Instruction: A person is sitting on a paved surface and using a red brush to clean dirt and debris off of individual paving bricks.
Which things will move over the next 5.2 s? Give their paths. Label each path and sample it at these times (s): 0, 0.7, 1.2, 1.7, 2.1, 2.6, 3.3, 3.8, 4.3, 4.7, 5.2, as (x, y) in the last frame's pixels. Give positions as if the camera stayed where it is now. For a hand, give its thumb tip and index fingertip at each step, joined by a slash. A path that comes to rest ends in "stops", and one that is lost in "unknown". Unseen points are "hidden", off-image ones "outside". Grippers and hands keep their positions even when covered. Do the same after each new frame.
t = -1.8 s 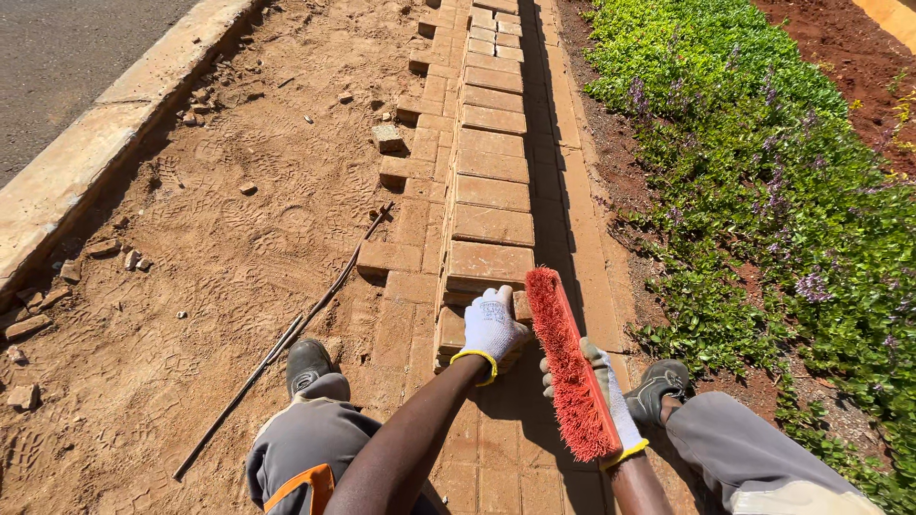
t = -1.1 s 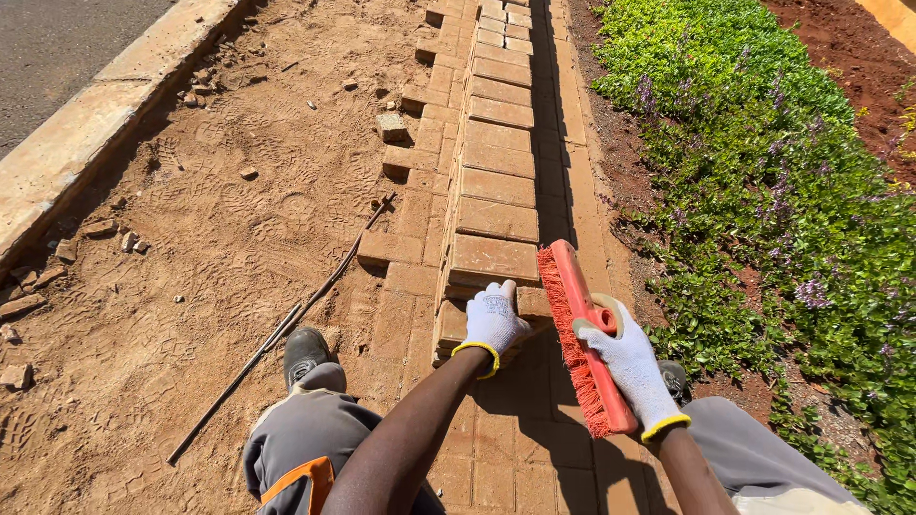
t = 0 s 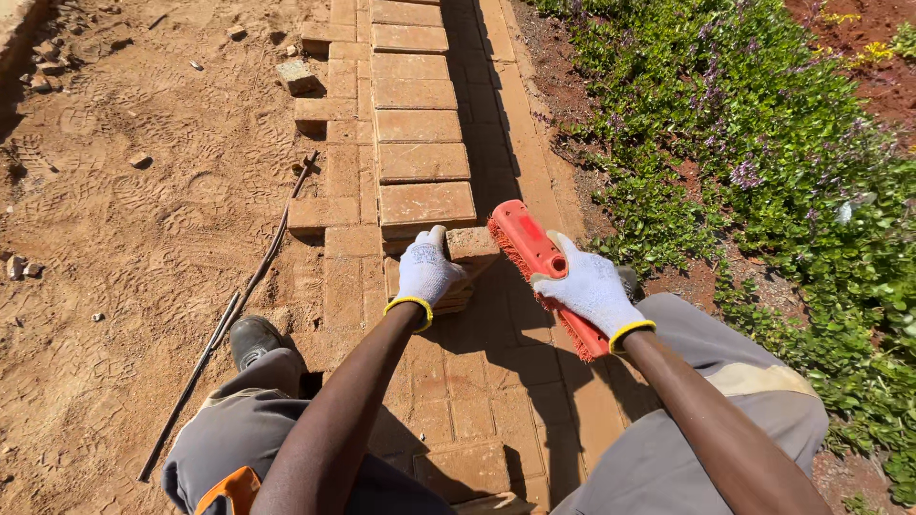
red brush head: (548, 279) (504, 277) (543, 287) (570, 305) (579, 308) (577, 300) (506, 314) (507, 310) (497, 324) (487, 327) (507, 318)
tan paving brick: (461, 246) (451, 250) (461, 248) (468, 251) (480, 264) (448, 262) (432, 264) (439, 270) (439, 268) (436, 269) (444, 263)
left hand: (464, 283)/(448, 244) (466, 241)/(432, 255) (494, 244)/(444, 214) (505, 273)/(487, 261) (477, 289)/(472, 270) (423, 278)/(421, 237) (419, 286)/(408, 250) (423, 289)/(411, 247) stops
right hand: (527, 292)/(553, 245) (510, 261)/(513, 251) (548, 273)/(550, 264) (575, 293)/(577, 290) (585, 296)/(584, 294) (593, 277)/(569, 280) (508, 297)/(484, 311) (513, 292)/(484, 308) (510, 304)/(484, 317) (499, 313)/(482, 314) (491, 312)/(514, 299)

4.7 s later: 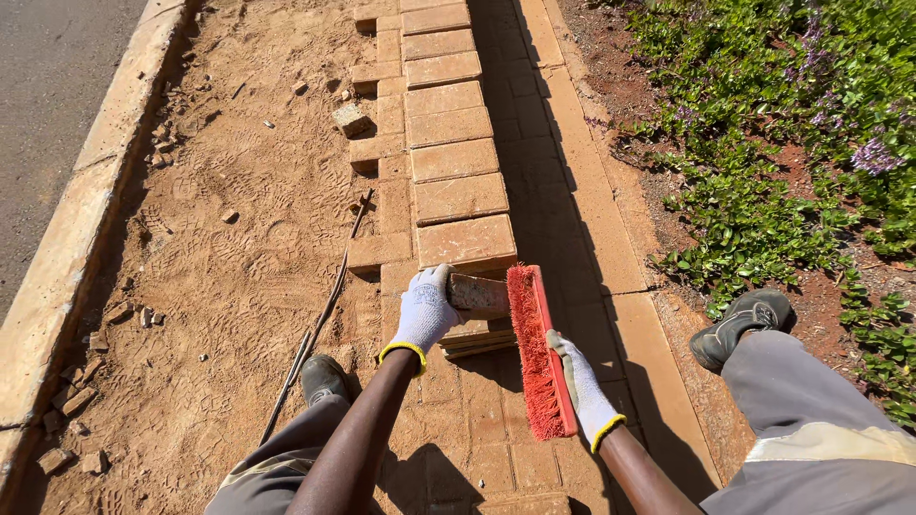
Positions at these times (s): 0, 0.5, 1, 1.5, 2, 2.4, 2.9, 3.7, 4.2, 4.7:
red brush head: (541, 352) (560, 343) (571, 346) (582, 354) (630, 338) (627, 329) (577, 340) (568, 334) (621, 338) (639, 331)
tan paving brick: (479, 295) (486, 290) (485, 289) (469, 296) (482, 292) (521, 279) (496, 289) (499, 289) (515, 276) (494, 298)
left hand: (461, 322)/(454, 275) (465, 323)/(452, 279) (463, 324)/(451, 278) (438, 322)/(421, 277) (468, 327)/(451, 285) (506, 310)/(494, 261) (503, 313)/(491, 262) (516, 312)/(494, 265) (504, 303)/(486, 264) (497, 326)/(504, 297)
right hand: (553, 336)/(535, 337) (541, 340)/(569, 321) (545, 337)/(572, 325) (561, 339)/(585, 336) (617, 333)/(636, 305) (620, 316)/(631, 303) (565, 294)/(569, 327) (553, 341)/(578, 304) (605, 328)/(628, 307) (627, 326)/(649, 305)

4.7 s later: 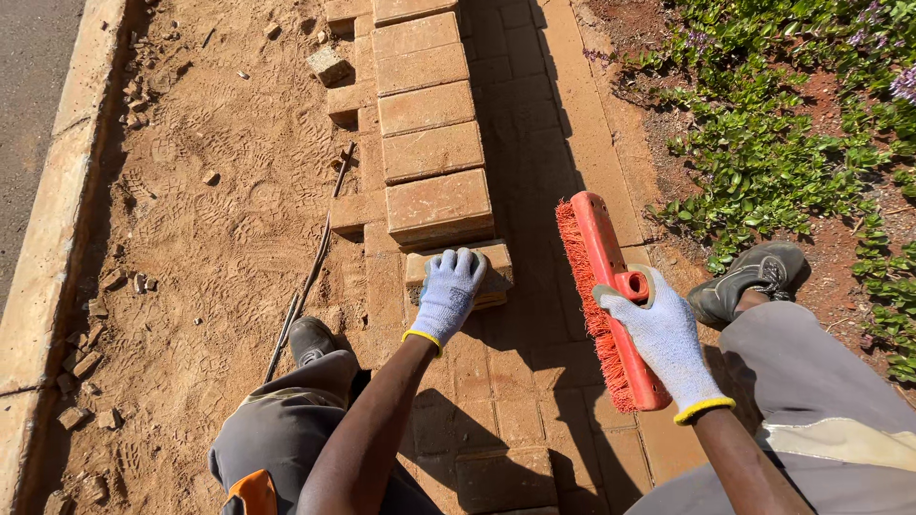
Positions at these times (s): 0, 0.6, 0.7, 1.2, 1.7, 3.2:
red brush head: (611, 302) (619, 301) (617, 295) (609, 290) (608, 277) (623, 273)
tan paving brick: (505, 479) (505, 479) (505, 479) (505, 479) (531, 445) (476, 297)
left hand: (472, 295)/(478, 264) (460, 289)/(475, 253) (462, 290)/(475, 254) (457, 363)/(443, 367) (512, 412)/(486, 426) (457, 294)/(441, 234)
right hand: (596, 297)/(624, 273) (609, 293)/(633, 271) (608, 289)/(630, 269) (609, 282)/(624, 285) (612, 279)/(631, 265) (647, 256)/(604, 233)

